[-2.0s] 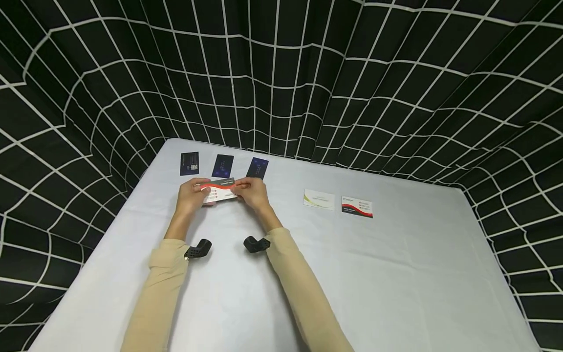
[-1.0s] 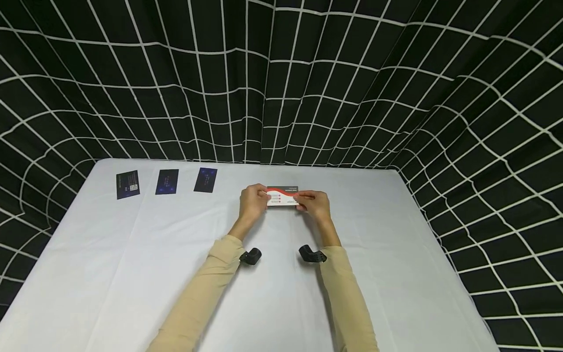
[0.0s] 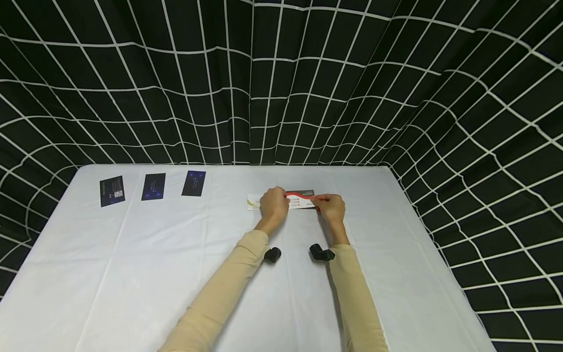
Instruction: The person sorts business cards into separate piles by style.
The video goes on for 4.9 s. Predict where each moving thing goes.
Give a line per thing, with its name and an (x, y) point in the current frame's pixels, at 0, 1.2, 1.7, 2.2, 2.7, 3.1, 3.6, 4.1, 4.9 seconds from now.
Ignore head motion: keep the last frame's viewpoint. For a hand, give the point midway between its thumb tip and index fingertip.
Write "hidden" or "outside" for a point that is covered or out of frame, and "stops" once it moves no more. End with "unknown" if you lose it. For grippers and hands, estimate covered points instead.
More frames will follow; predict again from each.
dark blue business card: (194, 183) (194, 183) (194, 181) (195, 180) (200, 182) (203, 180) (240, 181) (286, 187) (334, 200)
left hand: (293, 199) (254, 185) (200, 187) (198, 190) (200, 187) (204, 180) (238, 178) (281, 184) (333, 201)
right hand: (319, 199) (268, 185) (210, 183) (202, 178) (208, 173) (219, 174) (254, 175) (301, 181) (349, 193)

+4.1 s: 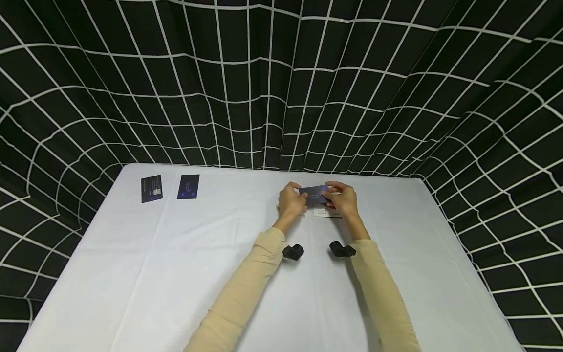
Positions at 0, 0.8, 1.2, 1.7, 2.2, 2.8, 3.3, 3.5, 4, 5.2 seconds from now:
dark blue business card: (315, 194) (364, 210) (364, 210) stops
dark blue business card: (188, 187) (188, 187) (188, 187) (188, 187) (188, 187) (188, 187) (188, 187) (188, 187) (188, 187) (205, 189)
left hand: (310, 190) (362, 210) (365, 213) (369, 226) (370, 230) (368, 228) (356, 216) (327, 205) (242, 186) (202, 195)
right hand: (330, 188) (380, 203) (379, 205) (378, 209) (379, 209) (380, 212) (369, 201) (339, 195) (261, 190) (215, 186)

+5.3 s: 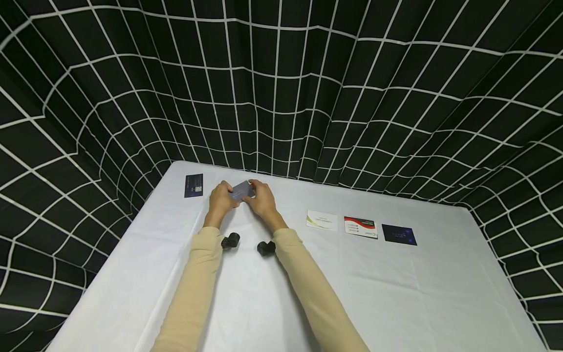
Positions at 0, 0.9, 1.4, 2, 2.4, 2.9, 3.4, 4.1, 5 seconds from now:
dark blue business card: (242, 191) (273, 190) (321, 202) (362, 214) (389, 223) (397, 230) (399, 229) (403, 231) (398, 232)
left hand: (240, 197) (271, 186) (313, 199) (353, 210) (381, 222) (393, 232) (397, 235) (400, 238) (398, 239)
right hand: (251, 190) (293, 189) (341, 201) (383, 215) (412, 226) (419, 230) (420, 229) (425, 233) (412, 226)

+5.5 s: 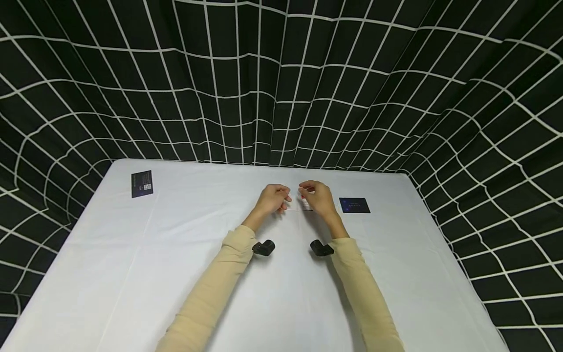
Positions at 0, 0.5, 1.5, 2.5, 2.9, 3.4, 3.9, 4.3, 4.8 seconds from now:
dark business card with QR code: (142, 184) (142, 184) (143, 182) (171, 186) (184, 187) (230, 186) (285, 191) (328, 200) (353, 204)
left hand: (295, 191) (230, 180) (144, 186) (169, 186) (179, 182) (223, 183) (279, 190) (320, 195) (346, 202)
right hand: (305, 187) (245, 185) (186, 195) (187, 183) (203, 183) (248, 183) (304, 189) (346, 197) (370, 203)

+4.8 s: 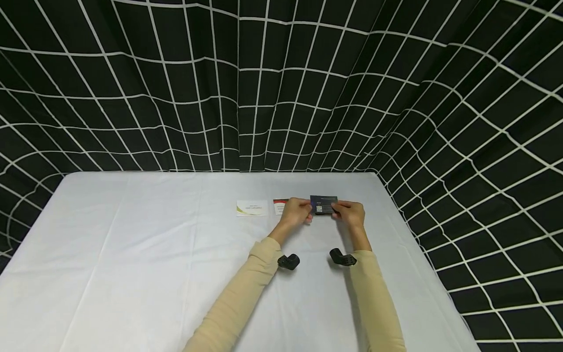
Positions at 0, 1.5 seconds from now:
left hand: (316, 203) (326, 219)

